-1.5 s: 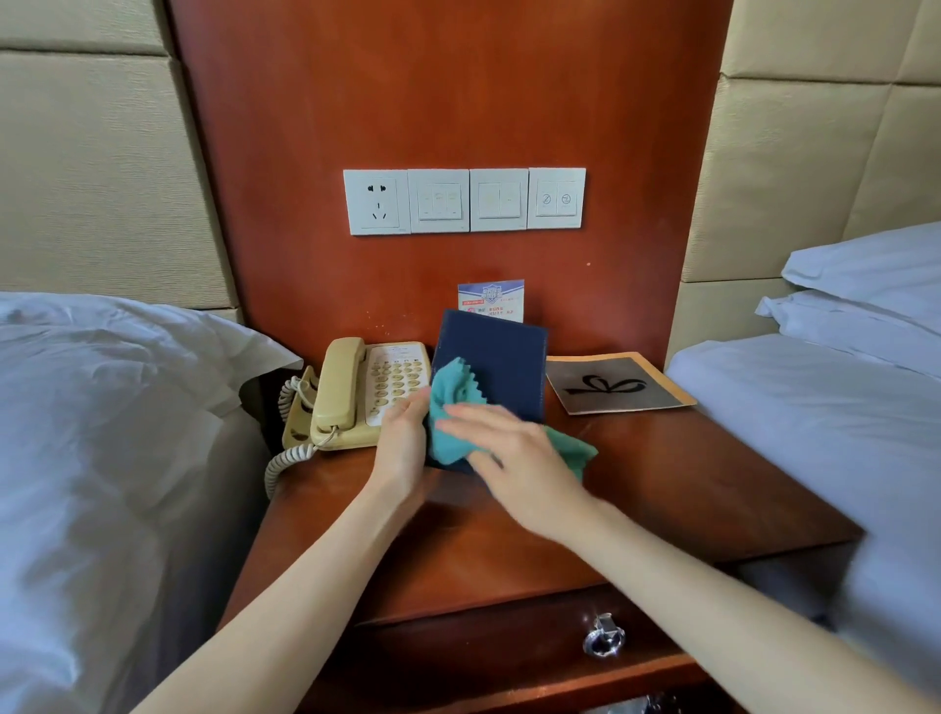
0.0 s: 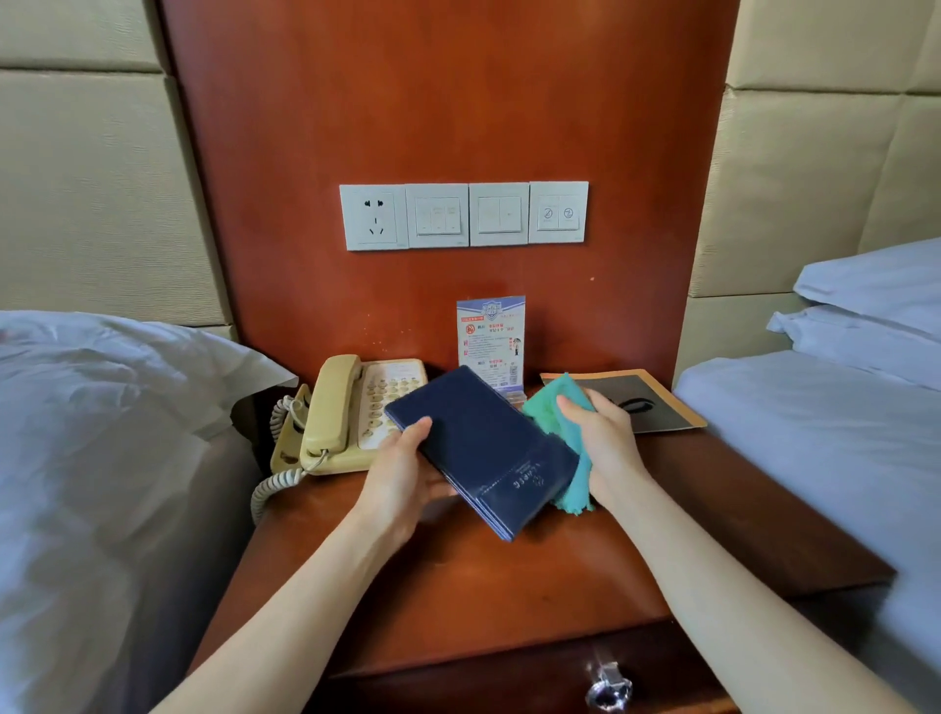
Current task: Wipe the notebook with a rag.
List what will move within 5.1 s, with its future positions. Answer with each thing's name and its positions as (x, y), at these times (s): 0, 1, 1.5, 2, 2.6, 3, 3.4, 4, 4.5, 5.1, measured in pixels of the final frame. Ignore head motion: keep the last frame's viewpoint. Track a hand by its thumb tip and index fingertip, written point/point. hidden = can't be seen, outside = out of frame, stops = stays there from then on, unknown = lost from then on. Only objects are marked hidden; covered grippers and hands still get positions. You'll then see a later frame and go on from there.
dark blue notebook: (479, 449) (473, 432) (467, 448) (469, 454) (470, 455) (472, 456) (475, 451) (470, 458) (461, 416) (453, 368)
teal rag: (566, 434) (562, 465) (562, 486) (562, 477) (563, 495) (547, 461) (540, 472) (528, 444) (601, 496) (463, 482)
left hand: (430, 418)/(445, 409) (446, 411)/(435, 403) (444, 426)/(441, 417) (448, 436)/(445, 426) (449, 441)/(447, 431) (449, 440)/(447, 430) (452, 437)/(450, 429) (453, 442)/(452, 435) (432, 412)/(426, 400) (415, 393)/(429, 386)
right hand: (557, 397)/(553, 390) (541, 404)/(559, 356) (581, 496)/(531, 449) (569, 481)/(533, 432) (580, 505)/(535, 452) (557, 465)/(524, 404) (558, 526)/(521, 475) (548, 493)/(508, 430) (621, 472)/(588, 431) (472, 423)/(465, 425)

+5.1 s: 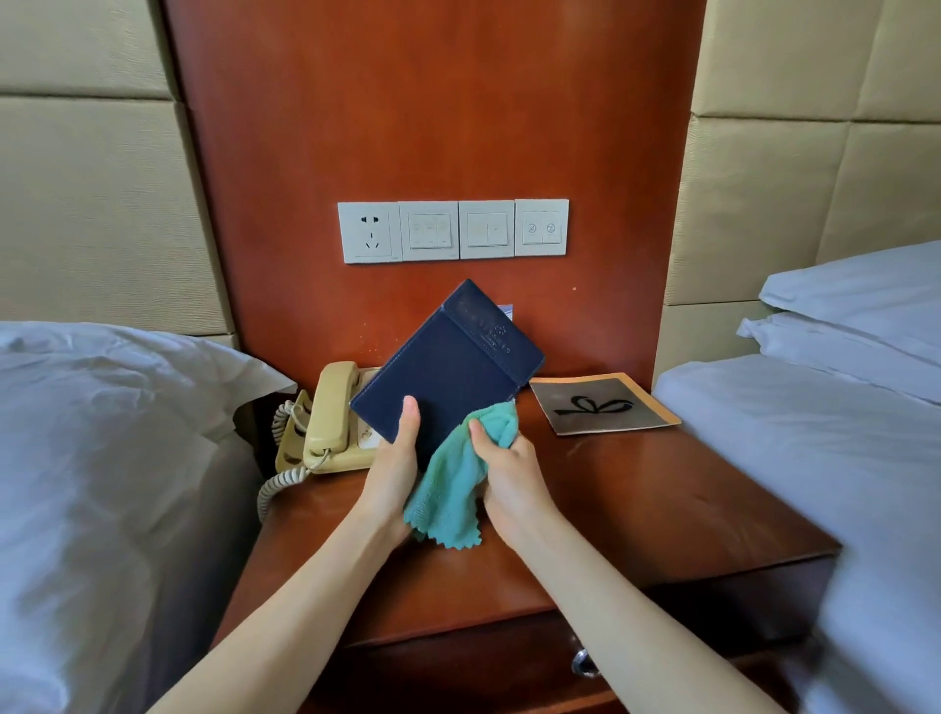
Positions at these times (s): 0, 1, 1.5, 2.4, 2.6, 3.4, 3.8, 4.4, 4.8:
dark blue notebook: (447, 371) (456, 439) (445, 435) (438, 426) (454, 438) (427, 431) (425, 407) (494, 421) (467, 423)
teal rag: (457, 476) (513, 459) (512, 478) (530, 483) (529, 467) (529, 505) (489, 471) (580, 423) (548, 461)
left hand: (414, 394)/(426, 388) (447, 409)/(452, 398) (429, 400)/(434, 395) (421, 398)/(427, 394) (439, 404)/(444, 402) (407, 401)/(410, 401) (402, 396)/(406, 387) (449, 402)/(452, 399) (422, 400)/(422, 402)
right hand: (465, 421)/(459, 423) (506, 395)/(507, 393) (501, 414)/(503, 413) (505, 417)/(501, 413) (515, 403)/(513, 389) (504, 445)/(506, 445) (494, 408)/(500, 407) (560, 354)/(567, 366) (544, 401)/(549, 413)

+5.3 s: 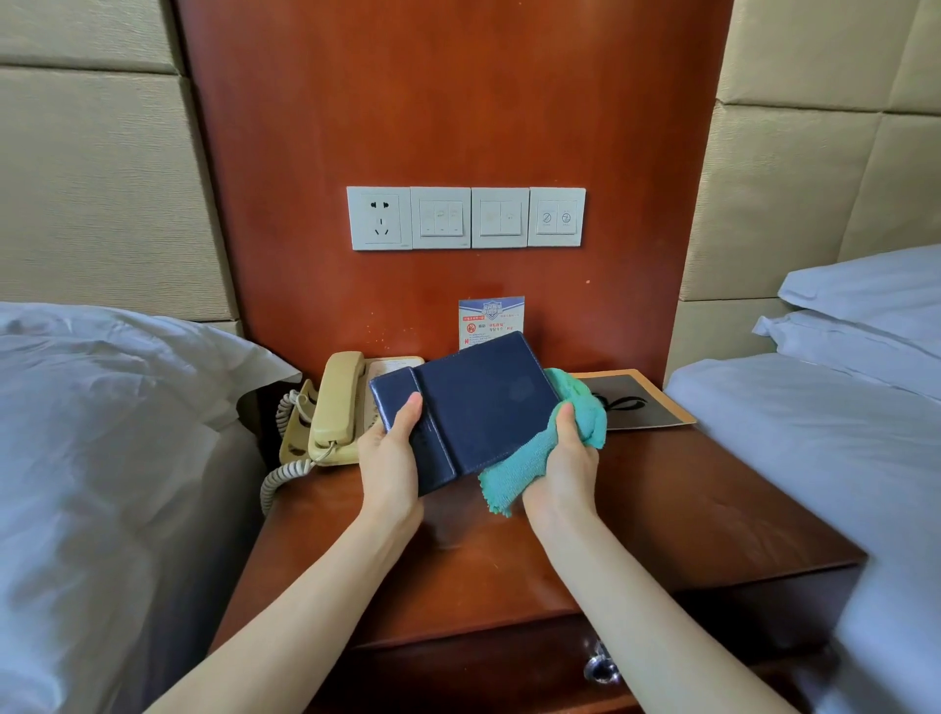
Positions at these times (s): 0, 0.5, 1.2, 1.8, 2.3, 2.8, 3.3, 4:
dark blue notebook: (469, 411) (455, 395) (535, 407) (495, 415) (472, 421) (485, 429) (448, 406) (429, 403)
teal rag: (543, 440) (512, 464) (591, 447) (591, 429) (480, 412) (542, 402) (511, 496) (707, 461)
left hand: (419, 393)/(419, 394) (408, 386)/(410, 382) (470, 434)/(492, 394) (409, 385)/(439, 389) (398, 387)/(433, 386) (415, 389)/(439, 382) (361, 389)/(392, 379) (344, 396)/(369, 380)
right hand: (566, 398)/(559, 407) (518, 399)/(524, 409) (625, 365)/(584, 371) (574, 389)/(589, 371) (446, 461)/(448, 402) (480, 390)/(482, 356) (490, 496)/(469, 470) (687, 448)/(694, 445)

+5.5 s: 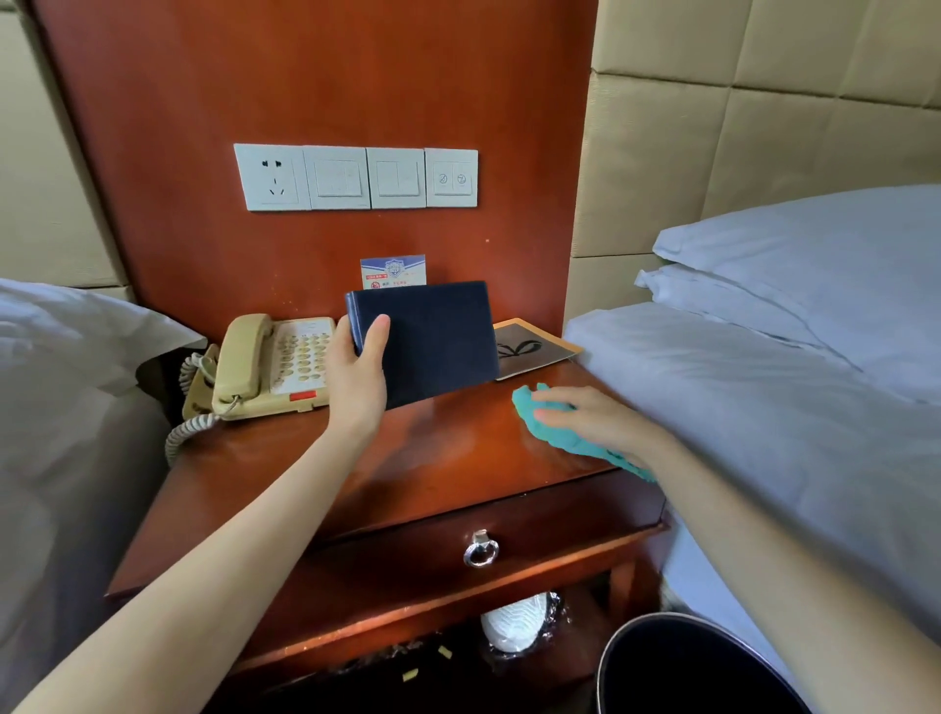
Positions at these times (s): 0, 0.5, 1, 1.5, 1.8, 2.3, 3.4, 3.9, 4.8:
dark blue notebook: (425, 343) (456, 339) (451, 303) (422, 375) (428, 385) stops
teal rag: (570, 430) (569, 419) (569, 419) (569, 419) (569, 419) (569, 419) (237, 465) (288, 531) (662, 668)
gray booklet with orange border: (522, 349) (522, 349) (522, 349) (522, 349) (522, 349) (506, 344) (504, 355) stops
left hand: (382, 314)/(390, 311) (389, 300)/(406, 298) (357, 338)/(367, 323) (336, 344)/(345, 327) (339, 352)/(355, 342) (354, 355)/(369, 347) (71, 468)/(99, 458) (240, 476)/(262, 472) (584, 636)/(600, 621)
right hand: (532, 409)/(528, 386) (499, 338)/(493, 308) (495, 315)/(478, 294) (442, 396)/(408, 371) (446, 373)/(430, 338) (480, 369)/(476, 366) (232, 472)/(211, 455) (317, 532)/(297, 485) (660, 681)/(645, 603)

